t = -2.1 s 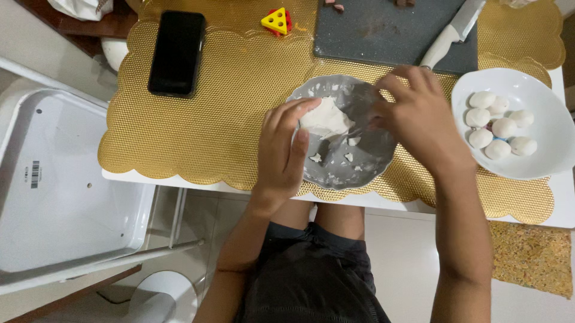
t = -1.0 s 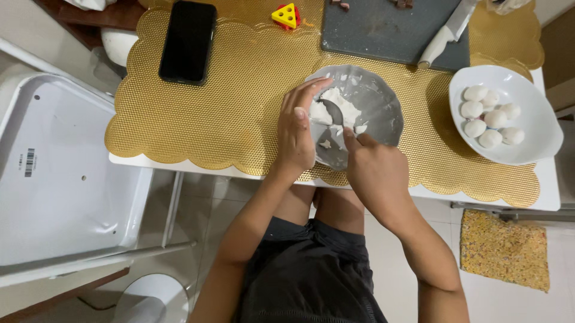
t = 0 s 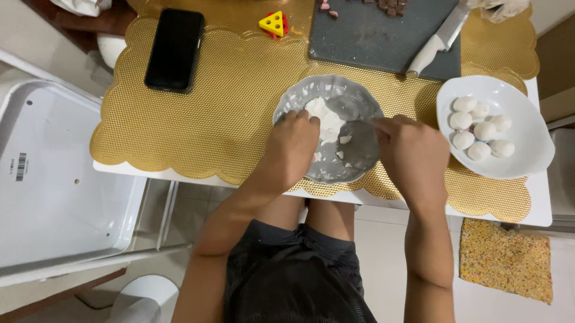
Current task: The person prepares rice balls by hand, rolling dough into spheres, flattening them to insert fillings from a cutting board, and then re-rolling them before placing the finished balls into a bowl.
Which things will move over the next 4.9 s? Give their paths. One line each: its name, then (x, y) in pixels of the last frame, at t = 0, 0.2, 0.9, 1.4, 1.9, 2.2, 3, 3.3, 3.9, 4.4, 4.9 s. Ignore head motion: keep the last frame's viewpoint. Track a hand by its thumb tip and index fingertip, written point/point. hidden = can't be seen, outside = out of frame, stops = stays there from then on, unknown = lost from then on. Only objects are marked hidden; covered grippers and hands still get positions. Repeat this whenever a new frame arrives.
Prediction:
metal spoon: (364, 121) (358, 123) (384, 142) stops
white dough portion: (316, 115) (317, 124) (316, 117) (318, 142) hidden hidden hidden hidden hidden hidden hidden
left hand: (305, 144)/(307, 128) (312, 152)/(321, 132) (318, 126)/(320, 94) (272, 91)/(311, 65) (273, 121)/(321, 74) (270, 128)/(322, 85) (266, 120)/(338, 87) (259, 124)/(347, 82) (262, 127)/(334, 92) (258, 113)/(328, 81) (330, 111)/(387, 103)
right hand: (380, 126)/(375, 122) (371, 135)/(367, 125) (343, 138)/(338, 103) (323, 149)/(318, 129) (270, 174)/(259, 119) (281, 191)/(274, 122) (288, 227)/(281, 153) (275, 267)/(261, 190) (257, 266)/(287, 166) (276, 175)/(300, 98) (287, 218)/(277, 117)

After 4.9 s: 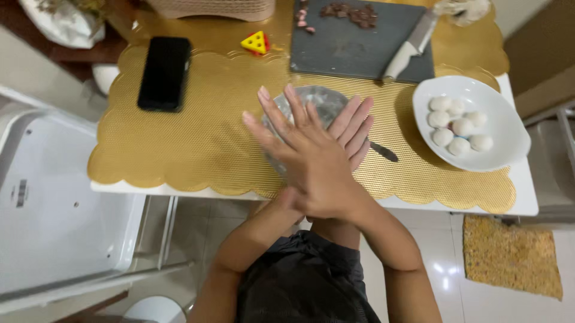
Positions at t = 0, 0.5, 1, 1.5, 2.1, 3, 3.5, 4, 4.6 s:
white dough portion: hidden (291, 141) (286, 144) (266, 144) (262, 128) (256, 120) (290, 150) (281, 164) (282, 162)
small chocolate piece: hidden hidden hidden hidden hidden outside (296, 64) (281, 162) (283, 162)
left hand: (305, 111)/(358, 101) (251, 104)/(296, 73) (245, 107)/(294, 75) (230, 113)/(275, 79) (240, 97)/(254, 88) (233, 93)/(248, 82) (250, 118)/(283, 84) (237, 133)/(273, 97) (231, 134)/(271, 93)
right hand: (265, 209)/(251, 118) (310, 179)/(299, 144) (322, 170)/(295, 145) (279, 183)/(272, 147) (343, 53)/(341, 44) outside (307, 140)/(305, 128) (288, 186)/(285, 165) (305, 172)/(300, 151)

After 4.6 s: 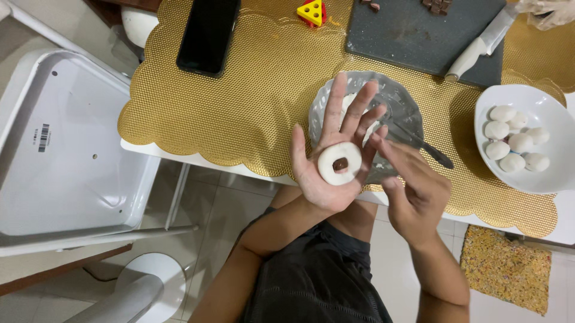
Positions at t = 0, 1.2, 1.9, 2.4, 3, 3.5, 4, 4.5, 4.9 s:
white dough portion: (340, 164) (350, 170) (345, 173) (340, 166) (348, 167) (342, 172) (351, 164) (326, 159) (357, 153)
left hand: (290, 124)/(341, 83) (336, 116)/(382, 96) (312, 120)/(373, 95) (301, 120)/(349, 84) (319, 136)/(351, 90) (299, 182)/(332, 112) (292, 206)/(327, 129) (307, 122)/(355, 133) (314, 110)/(379, 94)
right hand: (372, 184)/(368, 158) (354, 186)/(363, 155) (346, 184)/(359, 154) (341, 193)/(355, 158) (357, 179)/(379, 146) (349, 172)/(359, 144) (376, 154)/(364, 133) (456, 179)/(402, 115) (336, 205)/(336, 169)

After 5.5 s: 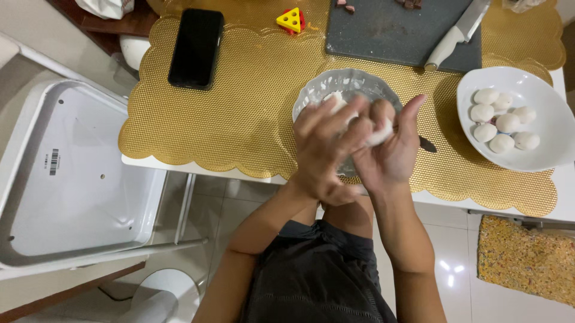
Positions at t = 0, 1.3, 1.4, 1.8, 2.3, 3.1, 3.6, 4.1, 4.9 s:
white dough portion: (377, 132) (378, 129) (371, 127) (340, 116) hidden hidden (373, 152) (370, 153) (338, 131)
left hand: (367, 187)/(368, 114) (378, 200)/(381, 130) (401, 182)/(417, 144) (330, 69)/(365, 85) (327, 119)/(409, 78) (362, 128)/(442, 101) (354, 101)/(407, 78) (342, 103)/(386, 79) (328, 95)/(334, 60)
right hand: (428, 98)/(384, 128) (436, 100)/(397, 128) (438, 113)/(367, 101) (482, 142)/(428, 75) (295, 189)/(288, 136) (320, 200)/(315, 178) outside/(463, 106) (362, 173)/(365, 157) (401, 116)/(403, 103)

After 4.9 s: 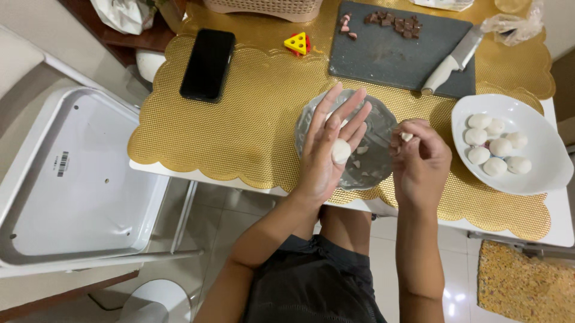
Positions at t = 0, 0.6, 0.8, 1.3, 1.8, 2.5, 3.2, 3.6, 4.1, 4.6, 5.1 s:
white dough portion: (340, 151) hidden hidden hidden hidden (383, 182) (397, 188) hidden hidden hidden hidden
left hand: (331, 118)/(338, 87) (330, 121)/(359, 102) (283, 113)/(360, 82) (332, 139)/(428, 130) (325, 134)/(407, 107) (362, 131)/(417, 124) (382, 135)/(433, 126) (359, 152)/(415, 143) (327, 126)/(408, 105) (386, 177)/(459, 174) (383, 161)/(442, 163)
right hand: (399, 140)/(400, 128) (297, 209)/(288, 153) (295, 233)/(303, 178) (320, 202)/(318, 184) (337, 184)/(344, 157) (517, 210)/(462, 166) (401, 201)/(424, 173) (367, 203)/(357, 172) (333, 225)/(327, 209) (337, 246)/(345, 205) (362, 222)/(385, 189)

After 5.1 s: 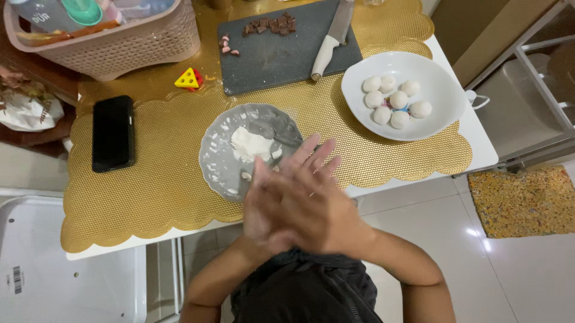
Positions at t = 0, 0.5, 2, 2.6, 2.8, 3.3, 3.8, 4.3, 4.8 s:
white dough portion: hidden (349, 160) (421, 54) stops
white rice ball: (374, 100) (374, 100) (374, 100) (374, 100) (374, 100) (374, 100) (374, 100) (383, 92) (393, 71)
left hand: (257, 158)/(318, 137) (334, 133)/(366, 130) (408, 51)/(425, 47) (384, 89)/(401, 71) (382, 81)/(397, 69) (390, 76)/(389, 72) (378, 73)/(399, 61) (382, 88)/(395, 80) (393, 73)/(403, 61)
right hand: (267, 220)/(254, 186) (494, 175)/(439, 133) (440, 140)/(424, 135) (431, 134)/(419, 131) stops

